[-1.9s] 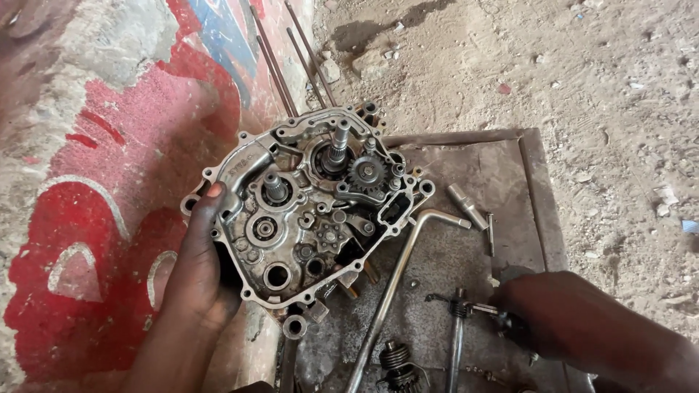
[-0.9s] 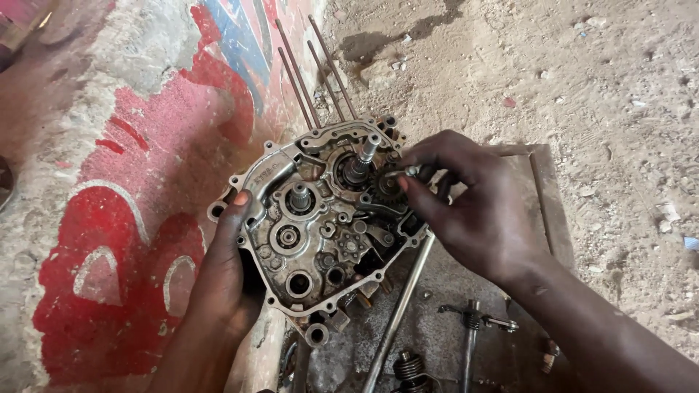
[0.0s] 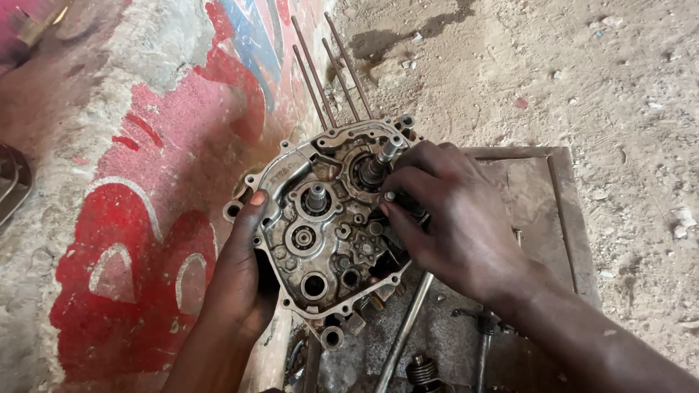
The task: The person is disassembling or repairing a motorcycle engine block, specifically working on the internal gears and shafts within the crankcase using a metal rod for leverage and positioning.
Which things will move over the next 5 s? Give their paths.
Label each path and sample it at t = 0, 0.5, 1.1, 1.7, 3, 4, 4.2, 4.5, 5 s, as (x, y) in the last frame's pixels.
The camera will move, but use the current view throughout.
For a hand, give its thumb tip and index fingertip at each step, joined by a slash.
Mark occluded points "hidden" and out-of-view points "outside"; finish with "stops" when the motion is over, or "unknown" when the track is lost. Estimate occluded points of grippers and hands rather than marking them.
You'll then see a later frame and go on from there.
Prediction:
right hand: (385, 206)/(386, 192) (385, 205)/(374, 195) (376, 210)/(393, 204) (382, 214)/(378, 198) (385, 210)/(389, 204) stops

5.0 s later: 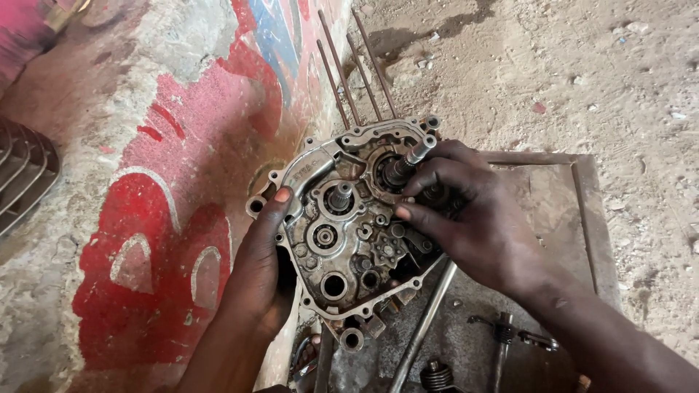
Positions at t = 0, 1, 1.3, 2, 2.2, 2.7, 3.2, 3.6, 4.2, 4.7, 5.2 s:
L-shaped socket wrench: (429, 318) (432, 317) (434, 316) (530, 270) (688, 187) outside hidden hidden hidden hidden hidden
left hand: (288, 191)/(301, 182) (288, 191)/(298, 184) (285, 190)/(296, 184) (285, 191)/(296, 183) (284, 188)/(304, 186) (288, 188)/(306, 180) (287, 188)/(310, 185) (289, 186)/(310, 188) (286, 181)/(308, 178) (284, 177)/(304, 176) (290, 180)/(305, 182)
right hand: (399, 218)/(408, 203) (491, 249)/(489, 245) (489, 243)/(495, 245) (650, 98)/(688, 92) outside unknown

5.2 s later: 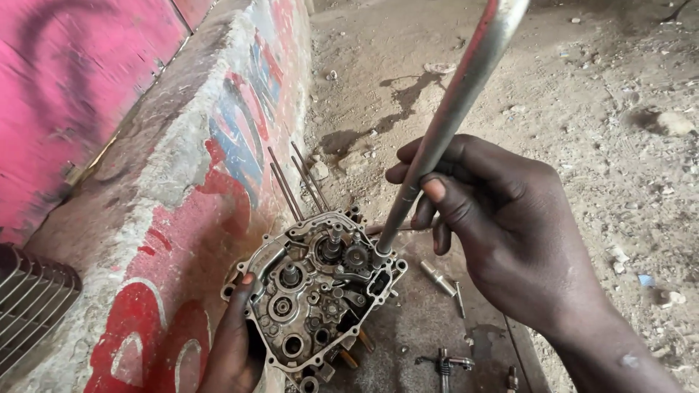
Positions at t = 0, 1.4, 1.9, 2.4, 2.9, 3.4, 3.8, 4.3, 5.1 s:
L-shaped socket wrench: (436, 140) (418, 149) (422, 158) (421, 153) (424, 149) (449, 149) (458, 154) (442, 155) (457, 159)
right hand: (432, 177)/(408, 150) (405, 198)/(390, 175) (413, 205)/(398, 184) (402, 201)/(391, 180) (393, 209)/(383, 190) (402, 206)/(394, 185) (394, 205)/(391, 182) (401, 212)/(402, 189) (411, 208)/(422, 183)

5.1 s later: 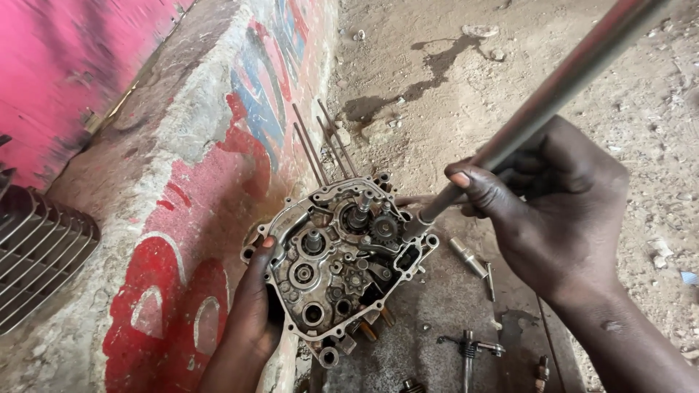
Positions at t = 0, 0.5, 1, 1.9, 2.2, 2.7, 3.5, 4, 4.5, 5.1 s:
L-shaped socket wrench: (529, 118) (498, 118) (517, 123) (510, 141) (513, 140) (483, 130) (494, 131) (490, 134) (504, 135) (496, 161)
right hand: (463, 176)/(477, 147) (451, 173)/(433, 168) (486, 144)/(467, 132) (472, 173)/(460, 144) (454, 164)/(462, 166) (442, 175)/(453, 162) (462, 158)/(470, 163) (461, 166)/(452, 148) (470, 153)/(471, 156) (513, 135)/(503, 136)

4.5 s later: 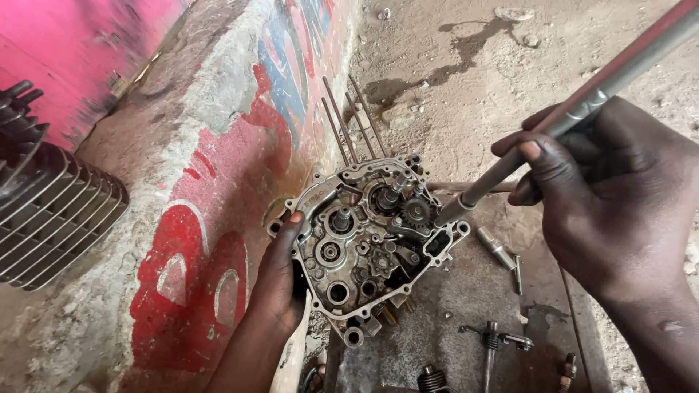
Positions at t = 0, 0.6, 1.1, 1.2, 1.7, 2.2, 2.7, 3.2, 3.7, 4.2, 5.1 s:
L-shaped socket wrench: (568, 115) (555, 143) (526, 157) (523, 156) (520, 143) (517, 101) (507, 97) (478, 91) (513, 99) (500, 98) (487, 119)
right hand: (524, 134)/(526, 138) (582, 114)/(565, 117) (532, 145)/(518, 137) (535, 145)/(522, 139) (505, 146)/(490, 130) (433, 136)/(446, 136) (432, 148)/(446, 144) (437, 142)/(454, 130) (437, 153)/(454, 135) (439, 151)/(459, 126) (423, 159)/(449, 144)

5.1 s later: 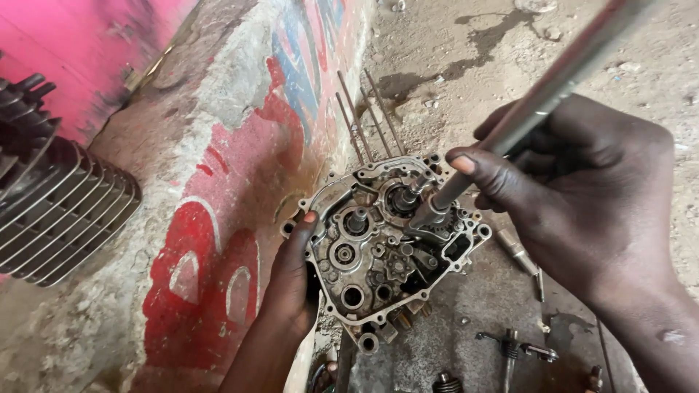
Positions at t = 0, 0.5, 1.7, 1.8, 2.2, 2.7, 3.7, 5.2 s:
L-shaped socket wrench: (524, 118) (511, 122) (520, 116) (517, 121) (524, 119) (535, 113) (509, 124) (519, 127)
right hand: (451, 160)/(480, 144) (477, 149)/(477, 88) (504, 124)/(478, 106) (511, 129)/(477, 113) (466, 153)/(484, 142) (476, 160)/(468, 107) (461, 150)/(486, 153) (483, 152)/(476, 140)

